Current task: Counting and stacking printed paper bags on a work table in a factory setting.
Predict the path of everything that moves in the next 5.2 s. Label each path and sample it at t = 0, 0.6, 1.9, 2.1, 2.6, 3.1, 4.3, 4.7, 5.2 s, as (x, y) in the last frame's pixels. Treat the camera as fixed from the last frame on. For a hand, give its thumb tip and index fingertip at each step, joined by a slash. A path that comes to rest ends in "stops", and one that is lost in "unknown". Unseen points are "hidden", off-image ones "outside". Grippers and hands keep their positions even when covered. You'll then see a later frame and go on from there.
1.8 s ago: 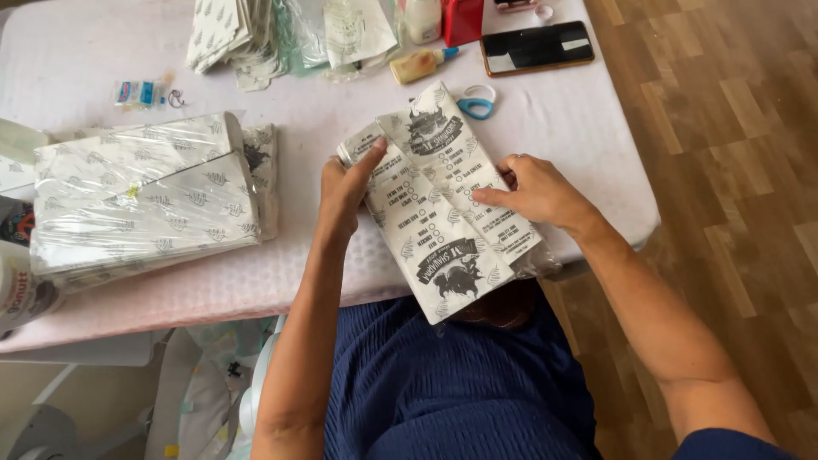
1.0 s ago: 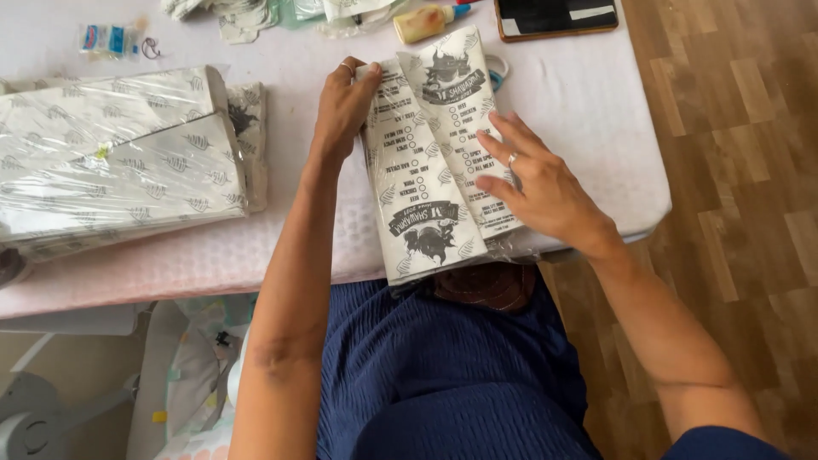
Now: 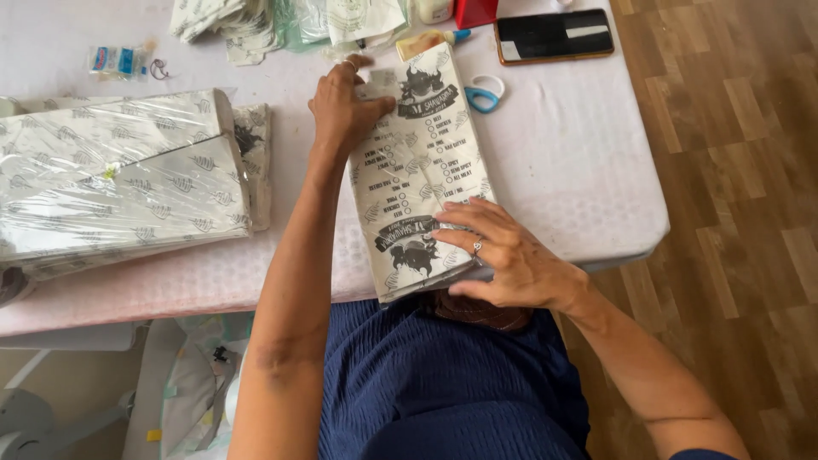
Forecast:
bundle of black-printed paper bags in clear plastic: (422, 176) (427, 197) (426, 186) (432, 136) (484, 116) (437, 119) (421, 106) (445, 158) (411, 80)
left hand: (393, 101)/(363, 71) (401, 114)/(379, 93) (388, 111)/(369, 114) (399, 58)/(367, 35) (435, 167)/(432, 27) (432, 145)/(406, 39) (433, 136)/(393, 11) (445, 121)/outside (349, 94)/(328, 50)
right hand: (454, 292)/(434, 232) (376, 91)/(393, 83) (452, 145)/(483, 95) (497, 102)/(524, 51) (508, 130)/(555, 58) (393, 194)/(463, 18) (415, 114)/outside (423, 111)/(443, 45) (534, 176)/(539, 124)

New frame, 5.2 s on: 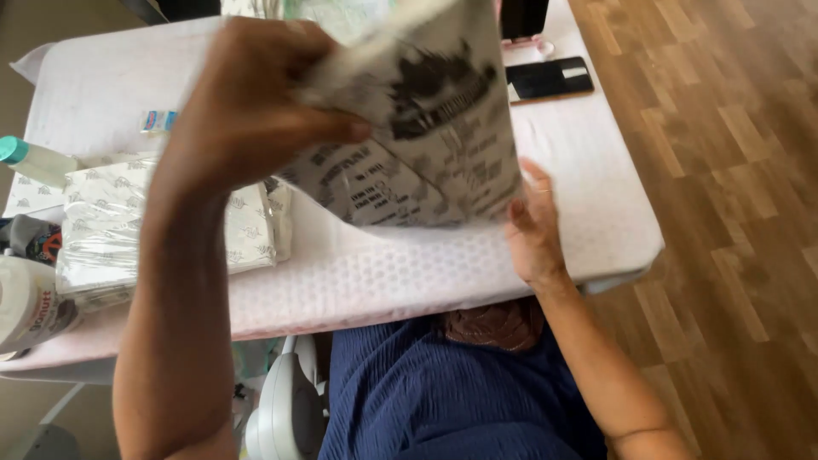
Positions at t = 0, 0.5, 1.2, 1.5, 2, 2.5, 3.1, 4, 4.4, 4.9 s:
bundle of black-printed paper bags in clear plastic: (409, 128) (492, 269) (424, 205) (428, 212) (435, 221) (429, 219) (452, 232) (463, 238) (481, 228) (486, 242)
left hand: (358, 141)/(341, 109) (328, 240)/(293, 182) (373, 224)/(339, 216) (364, 231)/(356, 238) (363, 237)/(358, 232) (369, 226)/(355, 238) (456, 312)/(465, 298) (447, 238)/(453, 218) (470, 233)/(456, 209) (424, 229)/(442, 158)
right hand: (520, 202)/(525, 158) (583, 234)/(640, 188) (507, 186)/(552, 150) (512, 189)/(526, 171) (526, 195)/(545, 171) (505, 198)/(527, 175) (487, 270)/(493, 230) (507, 250)/(525, 192) (581, 248)/(587, 245) (573, 258)/(592, 244)

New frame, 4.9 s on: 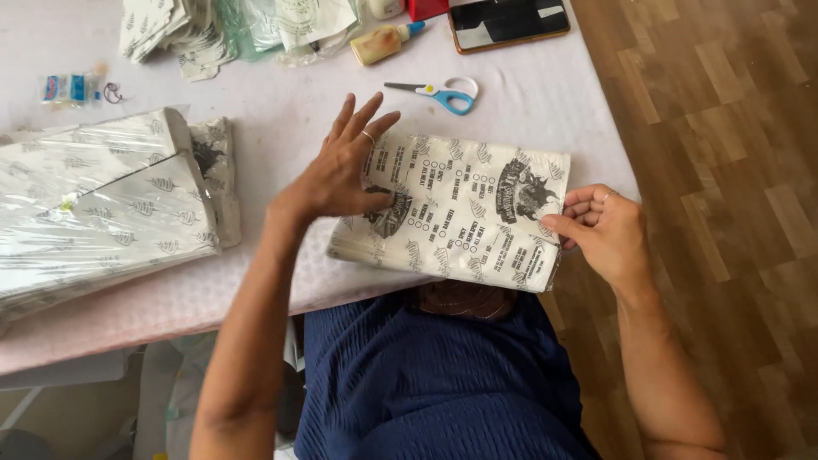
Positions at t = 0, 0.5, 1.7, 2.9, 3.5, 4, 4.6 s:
bundle of black-printed paper bags in clear plastic: (455, 212) (461, 228) (460, 232) (457, 232) (461, 224) (460, 226) (465, 238)
left hand: (387, 202)/(401, 119) (388, 226)/(383, 163) (370, 238)/(370, 174) (381, 230)/(374, 184) (380, 225)/(373, 182) (384, 224)/(382, 164) (410, 298)/(399, 249)
right hand: (547, 223)/(567, 207) (573, 209)/(570, 210) (575, 213)/(579, 212) (465, 243)/(459, 236) (420, 327)/(419, 266) (433, 305)/(424, 286) (463, 271)/(469, 251)

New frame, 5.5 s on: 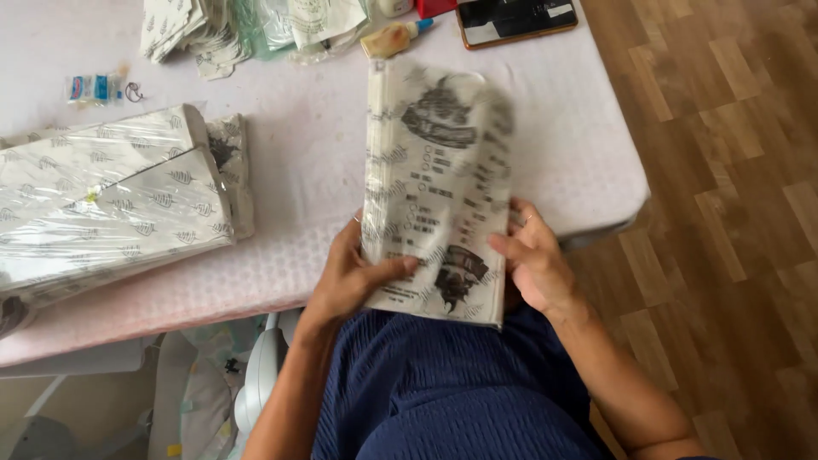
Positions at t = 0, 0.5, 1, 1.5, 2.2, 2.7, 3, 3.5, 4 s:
bundle of black-printed paper bags in clear plastic: (437, 194) (401, 119) (415, 117) (421, 108) (392, 111) (401, 179) (410, 169) (385, 153) (379, 176)
left hand: (425, 268)/(412, 223) (412, 182)/(374, 146) (453, 236)/(405, 128) (448, 222)/(394, 125) (410, 206)/(361, 146) (348, 232)/(339, 201) (354, 227)/(315, 188) (423, 272)/(373, 237) (398, 283)/(402, 250)
right hand: (481, 244)/(502, 194) (412, 276)/(443, 219) (450, 241)/(467, 190) (448, 215)/(452, 192) (437, 225)/(442, 197) (446, 189)/(441, 172) (429, 195)/(437, 156) (484, 161)/(477, 138) (450, 257)/(461, 204)

